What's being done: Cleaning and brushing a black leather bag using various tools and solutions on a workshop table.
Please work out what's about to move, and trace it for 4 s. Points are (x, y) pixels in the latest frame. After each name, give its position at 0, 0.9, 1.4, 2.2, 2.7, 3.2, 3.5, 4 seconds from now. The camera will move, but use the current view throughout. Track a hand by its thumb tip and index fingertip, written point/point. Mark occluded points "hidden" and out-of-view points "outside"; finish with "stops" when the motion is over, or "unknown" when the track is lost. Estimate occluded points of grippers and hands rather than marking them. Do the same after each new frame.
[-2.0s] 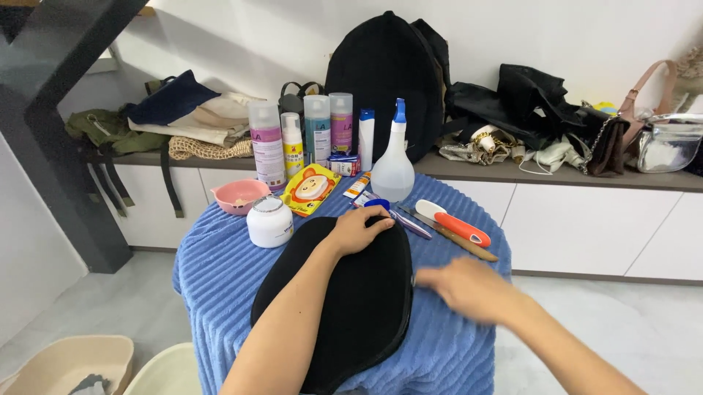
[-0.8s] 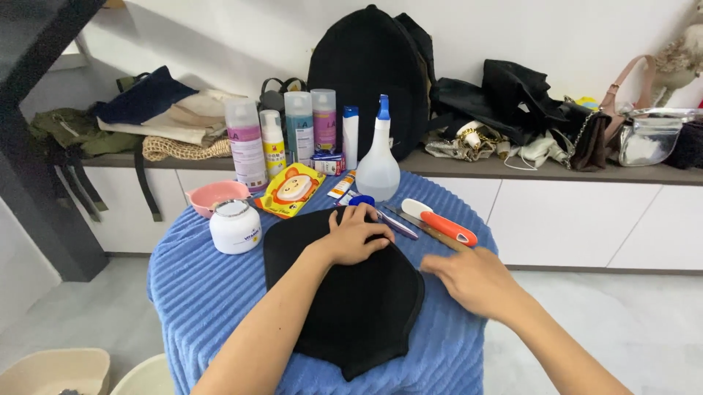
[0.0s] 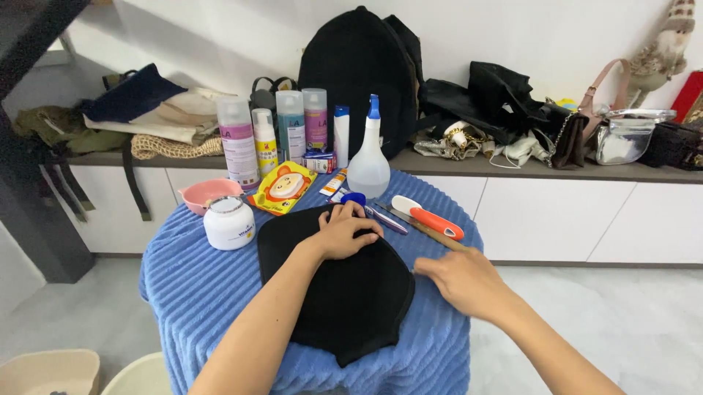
black zippered pouch: (336, 281) (335, 278) (328, 278) (328, 281) (325, 273) (324, 277) (328, 273) (325, 266)
left hand: (375, 237)/(382, 239) (373, 236)/(386, 248) (361, 236)/(380, 239) (378, 245)/(379, 249) (377, 242)/(376, 243) stops
right hand: (424, 269)/(425, 279) (424, 254)/(413, 263) (406, 246)/(385, 248) (428, 305)/(411, 307) (432, 280)/(411, 276) (412, 270)/(387, 267) (431, 300)/(417, 303) (428, 258)/(411, 250)

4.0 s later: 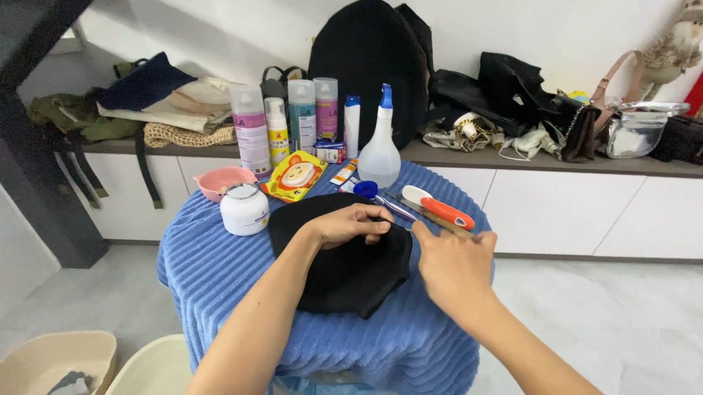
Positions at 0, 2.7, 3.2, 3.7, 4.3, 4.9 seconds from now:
left hand: (390, 230)/(391, 232) (249, 249)/(250, 192) (246, 241)/(247, 195) (249, 232)/(231, 198) (247, 234)/(241, 203) (246, 232)/(248, 206)

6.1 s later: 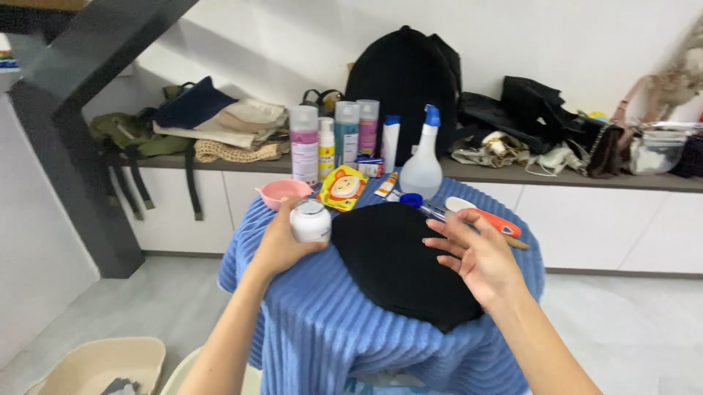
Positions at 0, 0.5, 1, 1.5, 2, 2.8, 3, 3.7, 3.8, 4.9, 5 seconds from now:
left hand: (327, 246)/(303, 197) (428, 266)/(431, 229) (531, 312)/(547, 284) (548, 356)/(579, 310) outside (485, 337)/(487, 287) (461, 303)/(455, 298) (427, 292)/(440, 295) (430, 292)/(443, 295) (467, 329)/(443, 302) (458, 327)/(420, 315)
right hand: (448, 220)/(456, 219) (575, 242)/(529, 237) (606, 271)/(554, 255) (668, 282)/(627, 268) outside/(695, 300) (644, 308)/(662, 300) (525, 314)/(558, 287) (450, 306)/(466, 270) (449, 304)/(465, 274) (458, 283)/(492, 295) (460, 283)/(493, 297)

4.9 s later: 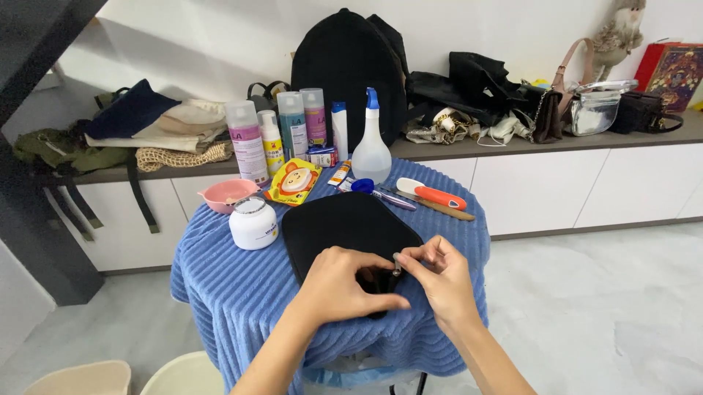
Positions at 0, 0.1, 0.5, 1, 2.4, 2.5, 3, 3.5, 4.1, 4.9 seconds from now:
left hand: (407, 299)/(386, 277) (402, 299)/(367, 293) (383, 273)/(354, 294) (381, 269)/(360, 293) (377, 275)/(349, 298) (377, 276)/(351, 299) (374, 279)/(350, 299) (373, 281)/(349, 299) (371, 282)/(374, 284) (371, 278)/(354, 298)
right hand: (401, 257)/(432, 264) (402, 257)/(433, 266) (403, 262)/(417, 250) (390, 289)/(395, 260) (396, 273)/(389, 252) (394, 272)/(388, 253) (390, 280)/(379, 257) (393, 273)/(385, 254) (382, 264)/(400, 256) (389, 291)/(387, 253)

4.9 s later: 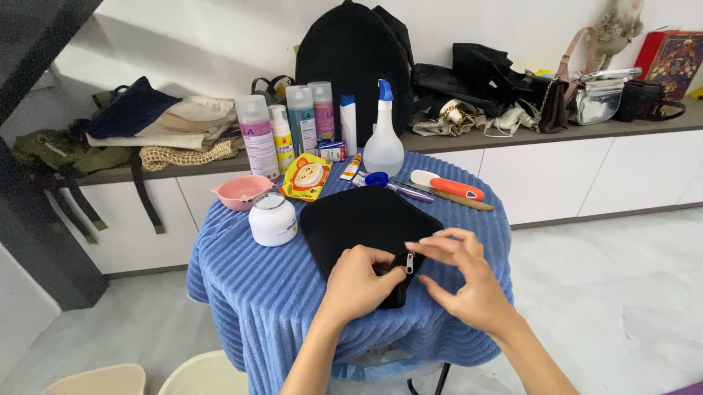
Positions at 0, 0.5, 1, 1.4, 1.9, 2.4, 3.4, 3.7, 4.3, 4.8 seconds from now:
left hand: (402, 269)/(387, 290) (398, 273)/(399, 272) stops
right hand: (419, 281)/(417, 243) (410, 257)/(409, 248) (407, 246)/(446, 250) (405, 254)/(434, 253) (411, 247)/(440, 252) (419, 247)/(432, 248) (401, 257)/(396, 242) (402, 254)/(396, 235) (402, 260)/(401, 238) (399, 257)/(399, 241)

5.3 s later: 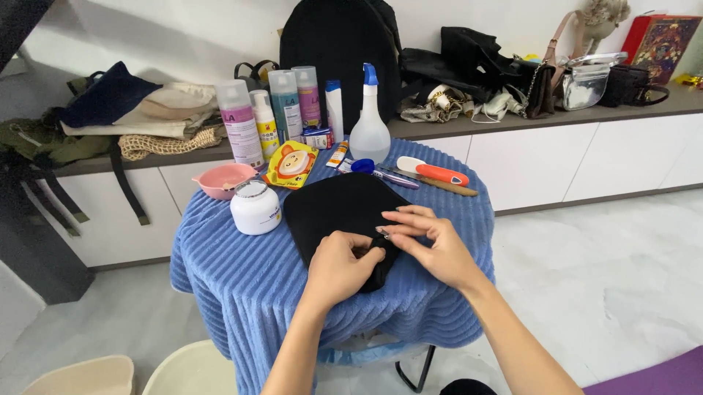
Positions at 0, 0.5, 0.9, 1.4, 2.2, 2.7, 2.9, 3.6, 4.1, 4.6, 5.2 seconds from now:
right hand: (389, 238)/(381, 218) (392, 241)/(399, 216) (403, 231)/(396, 218) (400, 238)/(399, 240) (399, 240)/(418, 225) (417, 229)/(448, 222) (415, 229)/(452, 226) (442, 221)/(433, 228) (389, 259)/(385, 243) (390, 245)/(385, 223) (386, 234)/(379, 225)

